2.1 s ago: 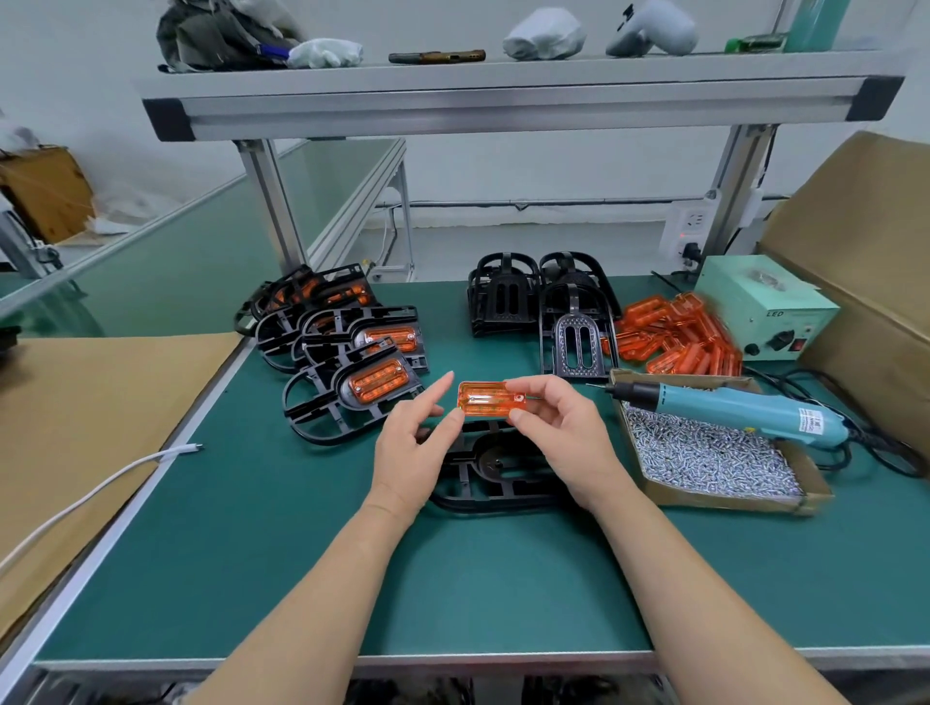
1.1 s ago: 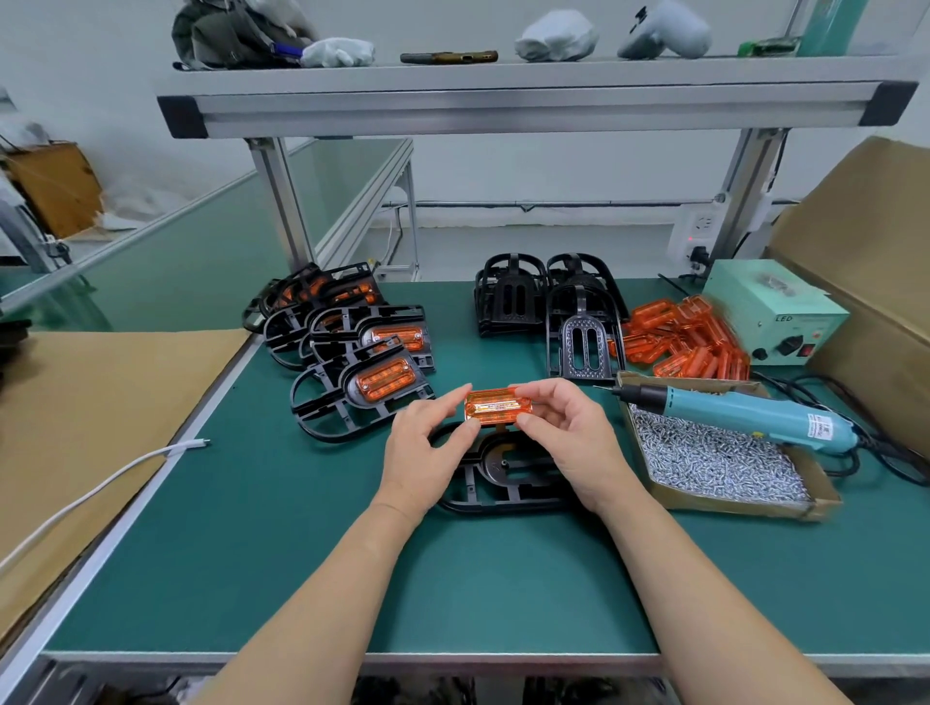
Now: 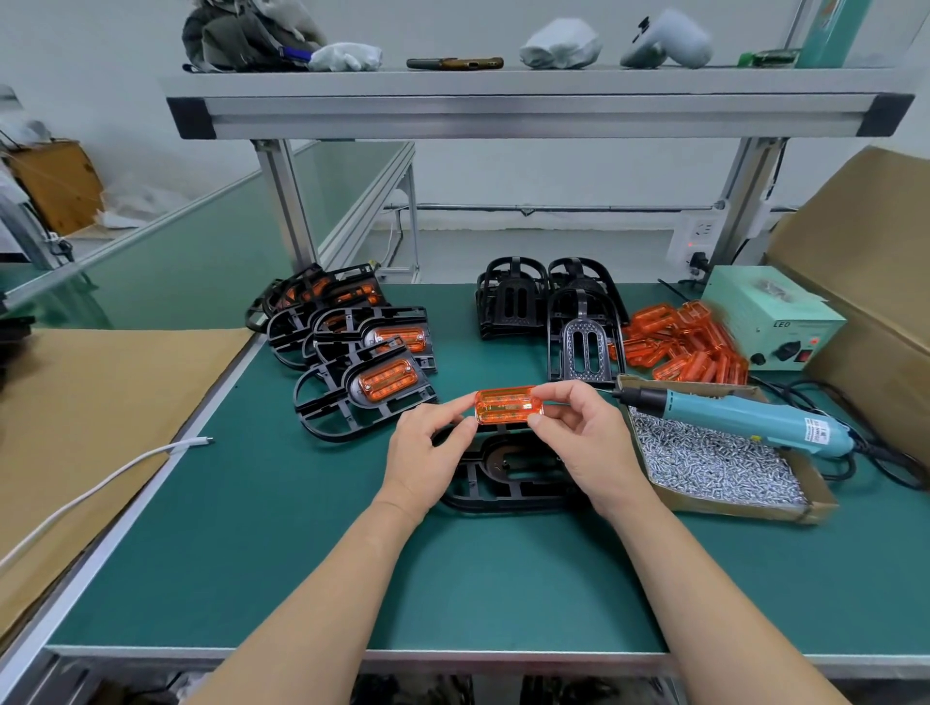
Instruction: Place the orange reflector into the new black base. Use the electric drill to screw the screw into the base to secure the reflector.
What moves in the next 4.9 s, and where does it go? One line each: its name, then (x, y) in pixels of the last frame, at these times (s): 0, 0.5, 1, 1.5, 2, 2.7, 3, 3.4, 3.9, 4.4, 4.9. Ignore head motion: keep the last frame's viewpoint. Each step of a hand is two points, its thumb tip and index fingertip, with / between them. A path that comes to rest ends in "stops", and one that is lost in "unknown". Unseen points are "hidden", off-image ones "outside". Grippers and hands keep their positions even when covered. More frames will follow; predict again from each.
orange reflector: (507, 406) (514, 414) (532, 455) (537, 460) (561, 455) stops
teal electric screwdriver: (738, 417) (738, 417) (738, 417) (738, 417) (738, 417) (738, 417) (741, 413) (745, 404) (762, 376) (741, 375) (720, 378)
left hand: (470, 417)/(479, 388) (470, 416)/(481, 391) (468, 417)/(482, 398) (472, 419)/(486, 410) (549, 460)/(548, 435) (624, 446)/(624, 430) (676, 455)/(664, 437) (668, 440)/(660, 437) (623, 420)/(629, 430) (544, 436)/(550, 428) (550, 449)/(553, 435)
right hand: (530, 419)/(534, 397) (539, 427)/(539, 402) (556, 457)/(552, 438) (556, 465)/(553, 447) (610, 421)/(623, 394) (712, 409)/(718, 412) (710, 398)/(717, 404) (719, 384)/(719, 396) (754, 350)/(739, 362) (737, 334)/(723, 344) (692, 329)/(704, 343)

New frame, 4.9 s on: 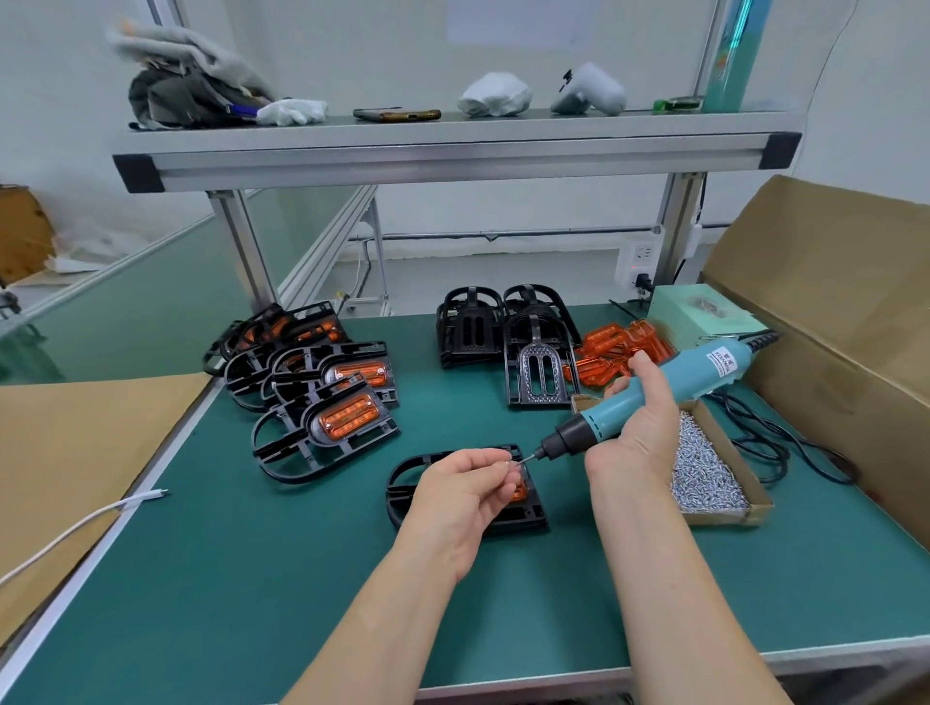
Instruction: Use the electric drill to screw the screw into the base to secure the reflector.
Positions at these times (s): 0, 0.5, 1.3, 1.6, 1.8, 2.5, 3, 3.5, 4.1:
teal electric screwdriver: (654, 395) (658, 402) (657, 406) (656, 401) (654, 395) (634, 364) (588, 348) (571, 348) (527, 353)
small silver screw: (517, 464) (520, 469) (519, 473) (511, 465) (500, 446) hidden hidden hidden hidden
left hand: (507, 474)/(509, 460) (512, 484)/(515, 471) (510, 486)/(511, 474) (501, 478)/(508, 467) (492, 457)/(494, 444) (507, 478)/(510, 421) (530, 526)/(501, 495) (533, 521)/(505, 486) (529, 525)/(501, 494)
right hand: (627, 351)/(641, 363) (632, 357)/(645, 363) (632, 362)/(649, 367) (625, 360)/(645, 366) (616, 357)/(637, 365) (588, 343)/(609, 355) (541, 343)/(552, 353) (524, 344)/(536, 356) (482, 361)/(507, 376)

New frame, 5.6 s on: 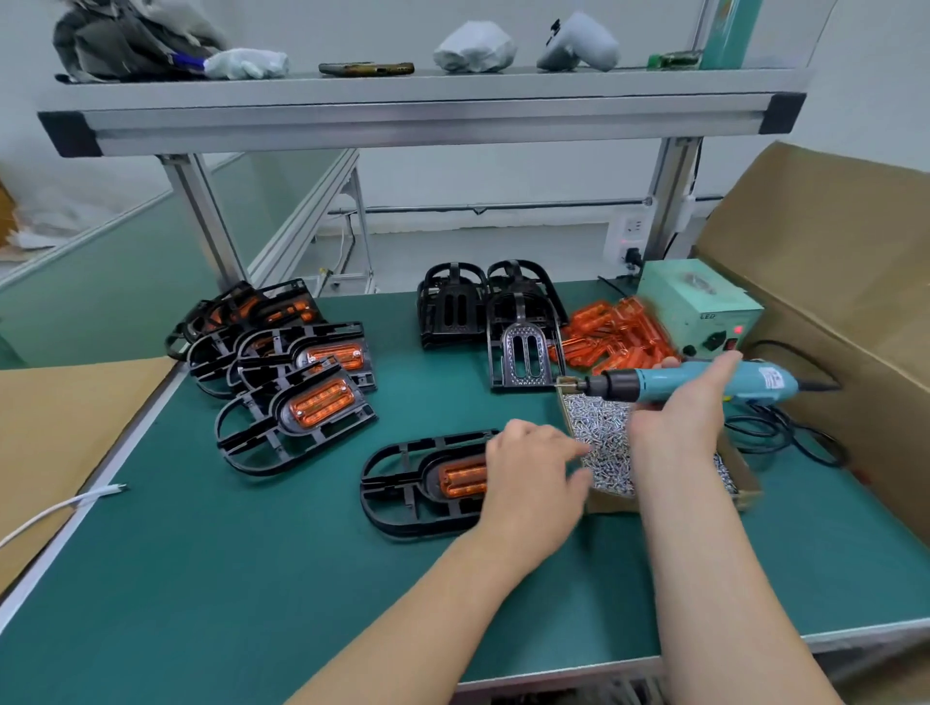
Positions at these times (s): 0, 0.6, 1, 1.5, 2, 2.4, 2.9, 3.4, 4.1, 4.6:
teal electric screwdriver: (692, 384) (690, 385) (677, 378) (629, 365) (597, 379) (583, 371) (538, 324) (442, 322) (415, 331) (398, 338)
small silver screw: hidden hidden hidden (486, 437) (468, 447) (452, 447) (446, 460) hidden hidden hidden
left hand: (591, 459)/(593, 441) (606, 459)/(619, 466) (532, 444)/(529, 438) (481, 445)/(481, 436) (464, 453)/(461, 448) (460, 458)/(457, 430) (457, 507)/(394, 429) (459, 504)/(383, 427) (463, 510)/(385, 429) (467, 515)/(382, 429)
right hand: (730, 341)/(691, 352) (725, 344)/(683, 353) (702, 331)/(672, 349) (629, 316)/(613, 336) (601, 330)/(585, 353) (583, 324)/(570, 347) (512, 290)/(516, 310) (402, 320)/(420, 330) (374, 331)/(390, 338) (355, 352)/(378, 356)

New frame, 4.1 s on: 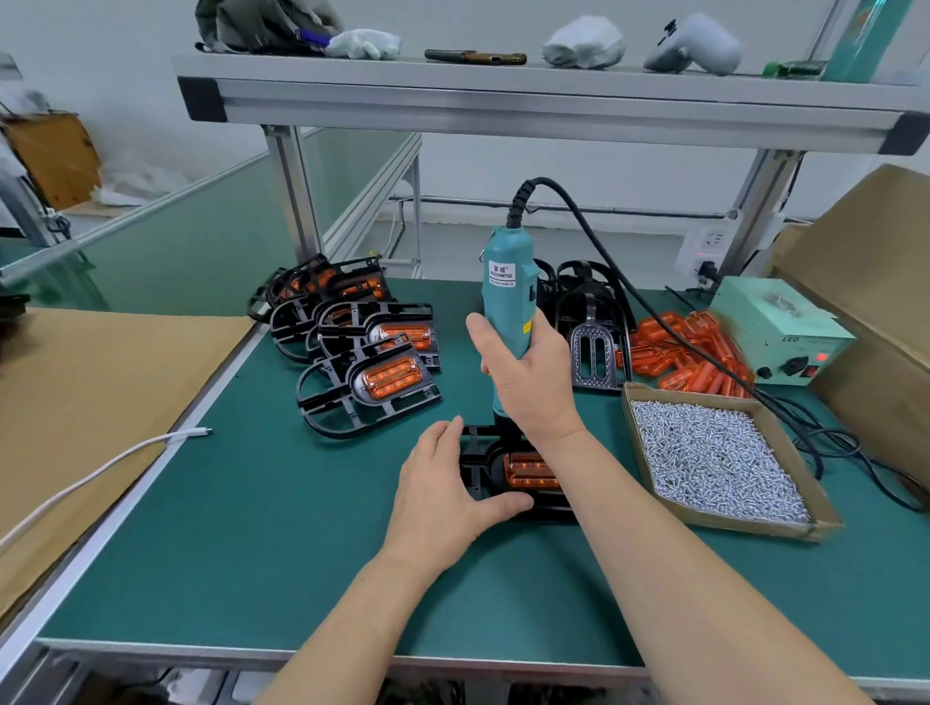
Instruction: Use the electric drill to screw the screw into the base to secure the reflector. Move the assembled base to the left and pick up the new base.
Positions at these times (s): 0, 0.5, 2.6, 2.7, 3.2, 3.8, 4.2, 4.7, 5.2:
orange reflector: (532, 471) (532, 471) (393, 392) (386, 385) (395, 387) (386, 385) stops
black plastic pedal base: (507, 475) (507, 475) (380, 397) (376, 390) (383, 389) (371, 388) stops
teal electric screwdriver: (510, 317) (494, 322) (775, 432) stops
black plastic pedal base: (593, 339) (593, 339) (593, 339) (593, 339) (599, 329) (593, 330) (594, 326) (601, 335) (602, 309)
left hand: (531, 497)/(454, 410) (534, 503)/(451, 410) (391, 442)/(307, 374) (381, 434)/(303, 363) (386, 426)/(306, 348) (383, 431)/(352, 376) (387, 420)/(351, 382) stops
right hand: (472, 312)/(484, 321) (451, 330)/(471, 337) (727, 439)/(721, 430) (724, 433)/(758, 416) (571, 379)/(567, 351) (558, 387)/(580, 363) (559, 370)/(556, 340) (570, 387)/(564, 361) (594, 349)/(585, 330)

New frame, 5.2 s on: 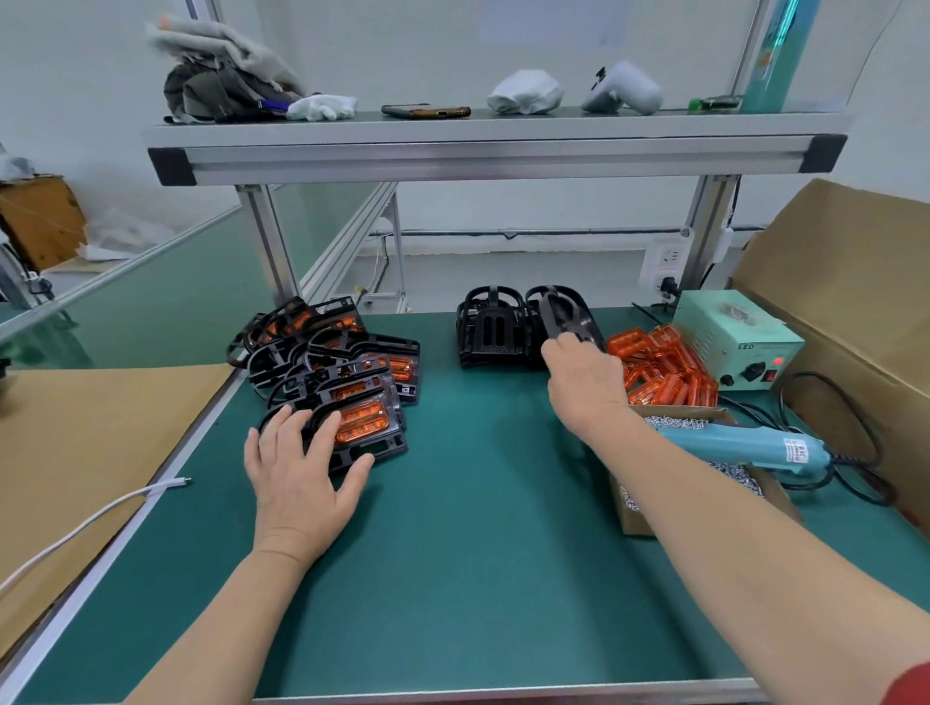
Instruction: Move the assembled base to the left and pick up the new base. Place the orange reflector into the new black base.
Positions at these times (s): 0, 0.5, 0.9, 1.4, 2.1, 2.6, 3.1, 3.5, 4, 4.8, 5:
black plastic pedal base: (564, 331) (474, 412) (484, 466) (489, 487) (493, 497) (491, 499) (490, 500) (489, 499) (482, 514) stops
orange reflector: hidden hidden hidden hidden (659, 384) (653, 360) (543, 369) (510, 421) (472, 460) (467, 472) (468, 473)
left hand: (361, 454)/(331, 424) (372, 455)/(332, 403) (461, 501)/(415, 411) (479, 530)/(436, 414) (467, 503)/(454, 428) (462, 499)/(451, 429) (459, 492)/(446, 430) (460, 493)/(442, 424) (457, 484)/(435, 427) (452, 487)/(440, 445) (455, 489)/(442, 445)
right hand: (560, 370)/(550, 353) (528, 373)/(506, 362) (526, 408)/(503, 412) (535, 391)/(518, 399) (655, 393)/(664, 368) (652, 355)/(656, 351) (558, 386)/(570, 373) (525, 448)/(525, 403) (496, 480)/(488, 427) (493, 490)/(482, 445) (497, 491)/(487, 449)

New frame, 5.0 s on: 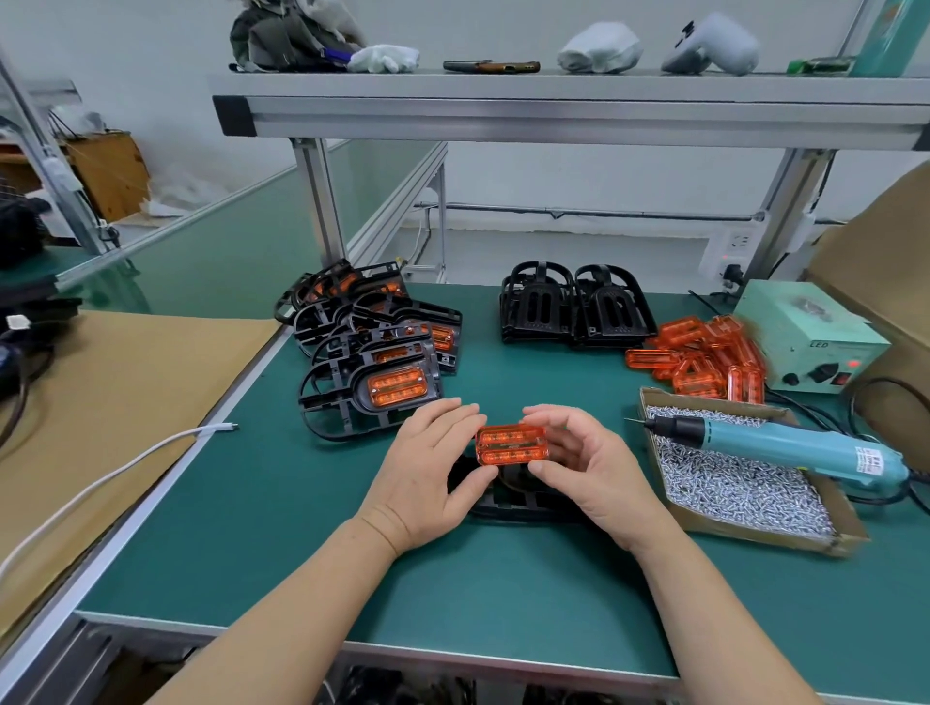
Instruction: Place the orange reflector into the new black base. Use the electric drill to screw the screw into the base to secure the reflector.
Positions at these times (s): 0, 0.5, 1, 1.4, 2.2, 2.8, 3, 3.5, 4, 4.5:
teal electric screwdriver: (777, 445) (777, 445) (777, 445) (777, 445) (777, 445) (843, 398) (859, 388) (832, 375) (785, 377) (779, 384)
black plastic pedal base: (516, 491) (525, 477) (526, 476) (522, 476) (533, 472) stops
orange reflector: (511, 445) (565, 439) (554, 463) (553, 473) (575, 469) (575, 469) (575, 469) (575, 469) hidden hidden
small silver screw: hidden hidden hidden hidden hidden hidden hidden hidden (618, 447) (595, 441)
left hand: (491, 462)/(480, 417) (507, 487)/(490, 414) (505, 488)/(489, 413) (506, 483)/(504, 433) (586, 475)/(569, 476) (702, 469)/(698, 451) (705, 480)/(697, 478) (692, 459)/(704, 469) (593, 445)/(605, 437) (592, 457)/(593, 441)
right hand: (533, 468)/(526, 424) (581, 458)/(572, 434) (567, 482)/(562, 476) (569, 479)/(551, 487) (745, 451)/(750, 448) (827, 361)/(800, 384) (852, 346)/(834, 369) (826, 330)/(807, 336) (771, 328)/(752, 332) (735, 341)/(739, 350)

